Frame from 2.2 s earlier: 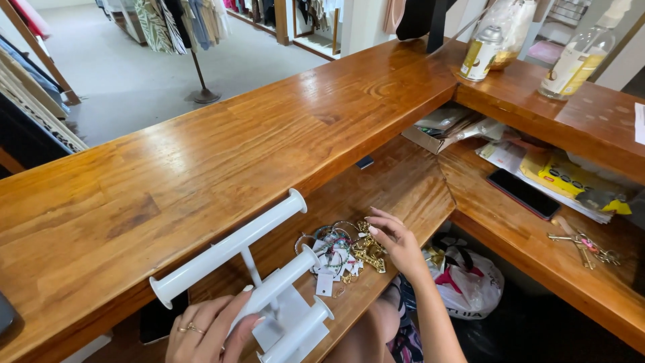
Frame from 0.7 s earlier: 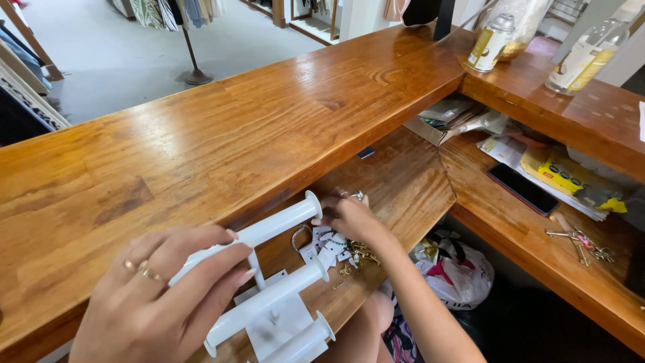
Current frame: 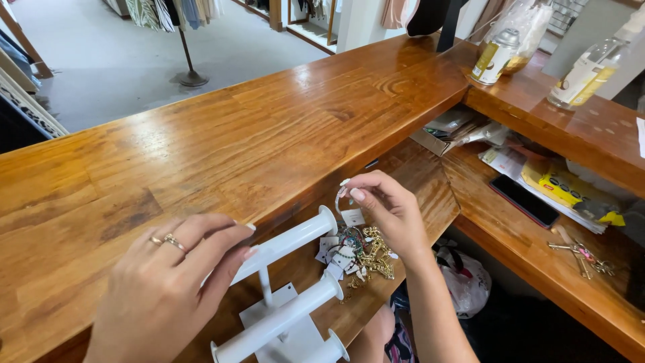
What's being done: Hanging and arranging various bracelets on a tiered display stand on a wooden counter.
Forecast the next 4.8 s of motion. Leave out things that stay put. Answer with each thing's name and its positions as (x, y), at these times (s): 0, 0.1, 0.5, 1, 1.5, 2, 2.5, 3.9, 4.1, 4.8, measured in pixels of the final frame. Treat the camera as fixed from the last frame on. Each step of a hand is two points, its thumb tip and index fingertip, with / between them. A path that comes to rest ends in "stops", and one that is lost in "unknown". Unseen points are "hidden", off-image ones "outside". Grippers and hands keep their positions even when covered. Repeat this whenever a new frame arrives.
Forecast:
silver-white rhinestone bracelet: (345, 202) (344, 197) (302, 251) (298, 282) (324, 216) (312, 234) (299, 232) (268, 255) stops
left hand: (246, 242)/(243, 231) (260, 232)/(251, 224) (293, 258)/(290, 259) (294, 266)/(282, 267) (306, 258)/(299, 229) (287, 245)/(288, 241) (284, 255)/(288, 231) (238, 262)/(260, 251) (233, 262)/(251, 249) (220, 266)/(241, 251)
right hand: (354, 194)/(346, 184) (353, 199)/(344, 193) (316, 246)/(332, 225) (312, 274)/(319, 266) (342, 204)/(346, 212) (323, 239)/(322, 251) (314, 248)/(308, 227) (353, 218)/(342, 215) (358, 217)/(348, 215) (363, 206)/(360, 201)

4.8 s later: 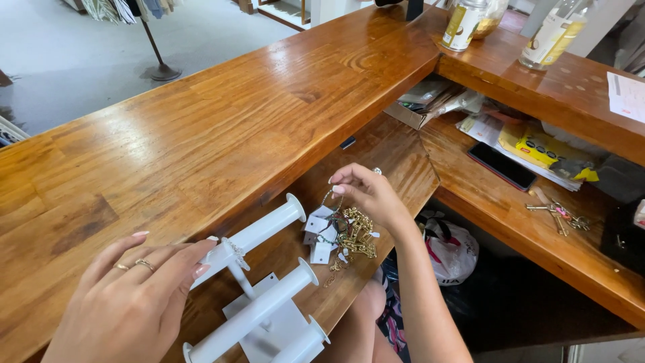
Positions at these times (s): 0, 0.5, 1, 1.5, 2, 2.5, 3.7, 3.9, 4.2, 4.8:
white tiered bracelet display stand: (250, 307) (249, 308) (248, 310) (249, 307) (246, 311) (248, 310) (241, 315) stops
pale pink beaded bracelet: hidden hidden hidden hidden (316, 227) (329, 208) (275, 225) (267, 226) (248, 236) (248, 253)
tangled bunch of tagged bracelets: (335, 230) (334, 231) (332, 241) (318, 242) (312, 247) stops
left hand: (185, 267)/(206, 249) (194, 268)/(206, 249) (198, 270)/(205, 250) (198, 271)/(204, 251) (221, 281)/(230, 247) (222, 280)/(231, 246) (179, 293)/(223, 245) (189, 292)/(232, 246) (188, 292)/(231, 248) (174, 298)/(229, 247)
right hand: (336, 189)/(333, 185) (339, 175)/(335, 170) (338, 215)/(333, 202) (318, 240)/(322, 224) (320, 218)/(323, 220) (334, 192)/(335, 192) (301, 219)/(298, 213) (287, 226)/(277, 214) (261, 242)/(241, 230) (256, 246)/(239, 233)

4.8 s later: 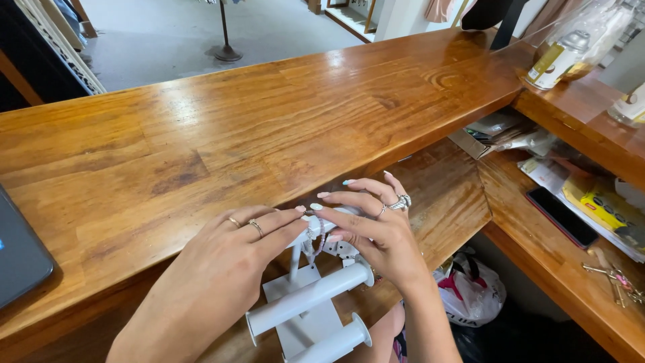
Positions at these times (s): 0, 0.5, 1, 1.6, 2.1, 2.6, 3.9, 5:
white tiered bracelet display stand: (302, 294) (304, 291) (307, 291) (306, 292) (306, 293) (306, 292) (314, 291) (320, 287)
pale pink beaded bracelet: (321, 236) (317, 233) (319, 236) (337, 223) (337, 228) (323, 230) (317, 232) (317, 232)
left hand: (245, 261)/(305, 226) (245, 264)/(311, 223) (251, 266)/(313, 227) (247, 263)/(306, 220) (247, 263)/(306, 216) (253, 261)/(318, 229) (250, 244)/(282, 214) (263, 237)/(289, 214)
right hand: (330, 232)/(319, 215) (342, 223)/(325, 212) (339, 234)/(324, 216) (341, 231)/(331, 209) (355, 223)/(342, 210) (337, 234)/(328, 213) (400, 230)/(391, 224) (379, 237)/(380, 227)

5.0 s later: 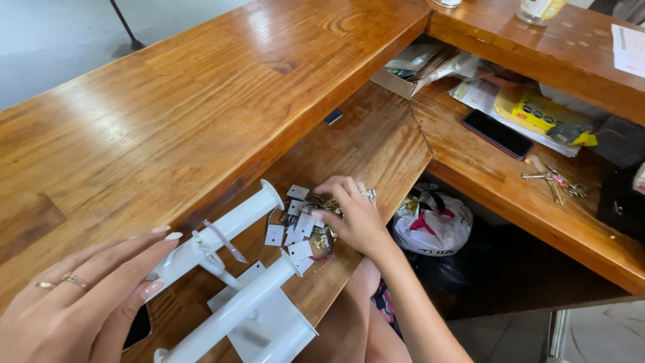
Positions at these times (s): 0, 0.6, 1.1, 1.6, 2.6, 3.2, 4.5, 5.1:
white tiered bracelet display stand: (232, 308) (230, 309) (227, 311) (220, 316) (221, 314) (228, 309) (236, 301) (213, 336)
red beaded bracelet: (324, 254) (315, 225) (294, 165) (266, 212) (246, 226) (237, 231) stops
turquoise beaded bracelet: hidden hidden hidden hidden hidden hidden (300, 185) (180, 298)
left hand: (142, 278)/(170, 241) (139, 288)/(159, 244) (144, 297)/(160, 246) (141, 306)/(148, 253) (158, 303)/(168, 254) (158, 296)/(167, 244) (146, 305)/(166, 256) (175, 342)/(106, 263)
right hand: (315, 217)/(316, 205) (320, 222)/(325, 222) (293, 166)/(295, 158) (266, 216)/(259, 206) (239, 248)/(217, 223) (322, 175)/(313, 166) (317, 152)/(307, 149) (172, 267)/(166, 255)

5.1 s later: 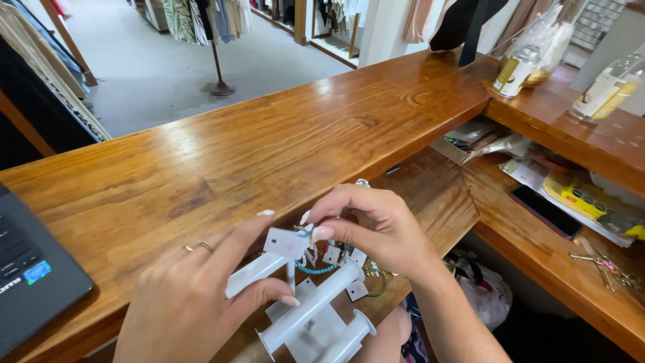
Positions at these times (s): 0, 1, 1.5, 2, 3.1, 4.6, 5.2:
white tiered bracelet display stand: (304, 302) (307, 309) (307, 309) (307, 309) (318, 302) (310, 299) (309, 303)
turquoise beaded bracelet: (316, 252) (252, 348) (228, 352) (222, 301) (286, 272) (279, 265) (279, 265)
left hand: (293, 290)/(267, 222) (239, 345)/(228, 329) (213, 334)/(214, 327) (202, 285)/(201, 269) (284, 279)/(284, 260) (255, 270)/(247, 261) (259, 282)/(244, 260)
right hand: (317, 230)/(313, 222) (275, 336)/(294, 315) (290, 329)/(304, 306) (329, 310)/(335, 299) (394, 262)/(396, 258) (382, 207)/(382, 208) (391, 202)/(387, 197)

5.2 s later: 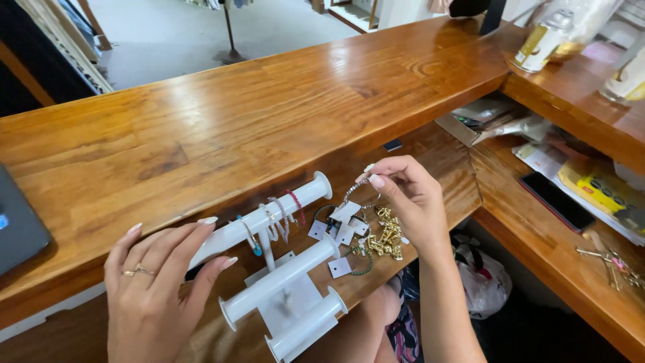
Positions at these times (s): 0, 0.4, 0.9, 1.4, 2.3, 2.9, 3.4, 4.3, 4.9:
silver bracelet with dark stones: (363, 194) (332, 183) (319, 193) (323, 190) (305, 202) stops
left hand: (225, 251)/(208, 227) (222, 253)/(217, 233) (219, 252)/(218, 235) (217, 252)/(216, 237) (219, 253)/(217, 237) (217, 252)/(217, 236) (209, 253)/(207, 242) (207, 255)/(214, 252) (240, 238)/(245, 229)
right hand: (373, 178)/(370, 171) (335, 166)/(334, 159) (324, 171)/(317, 170) (324, 211)/(308, 177) (309, 213)/(295, 187) (313, 208)/(299, 186) (365, 181)/(359, 156) (327, 201)/(331, 200) (354, 182)/(348, 176)

